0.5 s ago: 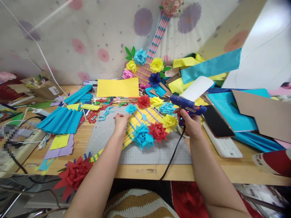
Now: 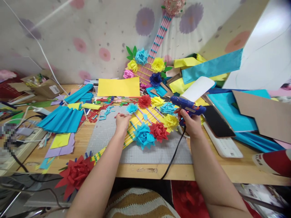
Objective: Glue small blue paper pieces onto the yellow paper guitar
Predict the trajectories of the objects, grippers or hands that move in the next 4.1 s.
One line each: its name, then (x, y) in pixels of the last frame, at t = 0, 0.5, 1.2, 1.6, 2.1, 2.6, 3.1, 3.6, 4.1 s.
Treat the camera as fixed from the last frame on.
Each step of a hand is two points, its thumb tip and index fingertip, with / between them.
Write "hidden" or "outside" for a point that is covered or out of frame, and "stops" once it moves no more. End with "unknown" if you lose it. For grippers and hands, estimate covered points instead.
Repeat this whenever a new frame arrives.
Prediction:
left hand: (131, 117)/(124, 115) (133, 113)/(124, 112) (129, 115)/(120, 114) (130, 115)/(123, 112) (131, 114)/(124, 113) (141, 116)/(142, 115) (141, 113)/(141, 114) (145, 113)/(146, 114) (138, 107)/(139, 107)

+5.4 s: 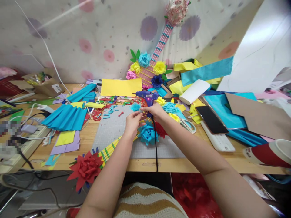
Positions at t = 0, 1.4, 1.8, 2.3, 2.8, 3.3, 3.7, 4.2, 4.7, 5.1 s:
blue hot glue gun: (148, 96) (150, 106) (150, 106) (149, 106) (148, 105) (149, 106) (151, 105) (162, 99) (167, 95) (168, 96)
small blue paper piece: (140, 111) (134, 115) (134, 115) (134, 115) (135, 115) (134, 115) (132, 114) hidden hidden hidden
left hand: (143, 113)/(143, 112) (135, 116)/(132, 116) (135, 116)/(132, 116) (135, 117)/(133, 116) (135, 116)/(133, 116) (134, 116)/(133, 116) (131, 115)/(130, 115) (131, 115)/(131, 114) (132, 113)/(132, 112) (127, 106)/(130, 111)
right hand: (139, 109)/(144, 105) (147, 113)/(154, 113) (146, 112)/(151, 112) (146, 112)/(151, 113) (145, 111)/(150, 112) (146, 112)/(152, 112) (148, 112)/(151, 110) (158, 105)/(161, 104) (162, 101)/(164, 102) (163, 101)/(166, 102)

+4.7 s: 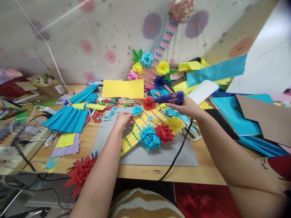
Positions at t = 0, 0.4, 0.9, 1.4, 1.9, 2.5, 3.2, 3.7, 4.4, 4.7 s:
blue hot glue gun: (170, 98) (172, 98) (173, 99) (172, 100) (177, 105) (177, 104) (170, 105) (167, 106) (164, 107) (164, 107)
left hand: (134, 116)/(133, 115) (128, 108)/(131, 114) (126, 107)/(130, 109) (129, 110)/(128, 111) (151, 121)/(150, 117) (150, 118)/(151, 119) (145, 115)/(145, 116) (147, 117)/(141, 114) (144, 118)/(141, 115) (144, 117)/(139, 113)
right hand: (165, 105)/(168, 104) (166, 104)/(169, 105) (167, 105)/(170, 106) (167, 106)/(170, 108) (170, 109)/(175, 113) (171, 109)/(174, 113) (163, 110)/(168, 113) (162, 112)/(166, 114) (159, 112)/(164, 114) (159, 112)/(164, 113)

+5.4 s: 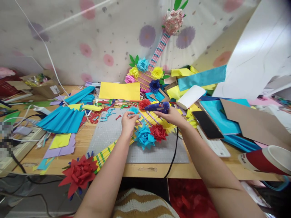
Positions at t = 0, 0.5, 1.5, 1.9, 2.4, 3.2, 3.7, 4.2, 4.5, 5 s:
blue hot glue gun: (158, 108) (159, 107) (154, 109) (151, 110) (150, 110) (150, 108) (150, 109) (158, 105) (162, 105) (165, 104)
left hand: (139, 114)/(133, 113) (144, 116)/(134, 113) (136, 115)/(136, 118) (135, 116)/(136, 118) (135, 116)/(136, 118) (136, 116)/(137, 119) (135, 116)/(135, 117) (133, 114)/(131, 114) (133, 116)/(130, 116) (135, 121)/(132, 118)
right hand: (154, 112)/(158, 116) (154, 112)/(159, 117) (150, 115)/(155, 116) (147, 116)/(152, 116) (147, 115)/(151, 116) (146, 114)/(149, 113) (146, 115)/(149, 115) (154, 111)/(155, 110) (157, 110)/(160, 112) (160, 109)/(165, 113)

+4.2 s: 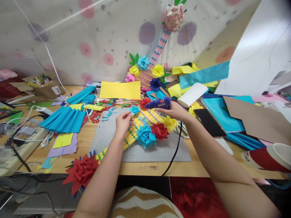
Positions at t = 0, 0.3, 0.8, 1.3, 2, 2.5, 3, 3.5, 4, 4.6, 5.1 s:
blue hot glue gun: (159, 104) (163, 103) (166, 102) (167, 102) (171, 101) (170, 101) (171, 101) (169, 101) (171, 102) (183, 101) (180, 101)
yellow paper guitar with flowers: (139, 124) (139, 124) (139, 124) (139, 124) (139, 124) (139, 124) (139, 124) (139, 124) (139, 124) (138, 125) (131, 122)
left hand: (134, 114)/(131, 113) (134, 115)/(131, 115) (136, 120)/(133, 117) (133, 119)/(134, 119) (135, 115)/(135, 117) (134, 114)/(134, 115) (135, 113)/(134, 108) (135, 113)/(133, 107) (131, 111)/(126, 106) (137, 135)/(130, 124) (123, 133)/(128, 120)
right hand: (155, 109)/(156, 108) (158, 109)/(161, 111) (161, 107)/(166, 111) (161, 107)/(168, 111) (166, 106)/(167, 106) (165, 106)/(167, 107) (166, 106)/(166, 105) (164, 106)/(166, 106) (166, 107)/(169, 110) (177, 104)/(178, 109) (174, 103)/(175, 106)

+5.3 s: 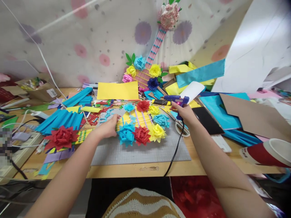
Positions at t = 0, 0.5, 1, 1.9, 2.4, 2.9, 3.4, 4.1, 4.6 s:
blue hot glue gun: (176, 100) (169, 101) (170, 104) (169, 107) (170, 107) (169, 107) (171, 108) (170, 107) (172, 105)
large yellow paper sheet: (118, 91) (118, 91) (118, 91) (118, 91) (119, 90) (107, 91) (105, 93) stops
translucent glue stick: hidden hidden hidden hidden hidden hidden hidden (143, 81) (137, 108)
left hand: (116, 134)/(120, 121) (125, 115)/(125, 102) (129, 109)/(130, 98) (116, 96)/(115, 99) (123, 93)/(121, 93) (131, 96)/(130, 95) (140, 94)/(140, 95) (144, 81)/(146, 81) (129, 109)/(126, 110)
right hand: (171, 102)/(172, 105) (164, 104)/(166, 108) (165, 107)/(167, 110) (165, 109)/(169, 111) (166, 109)/(169, 110) (165, 109)/(169, 111) (166, 109)/(170, 112) (165, 109)/(169, 112) (167, 109)/(170, 108)

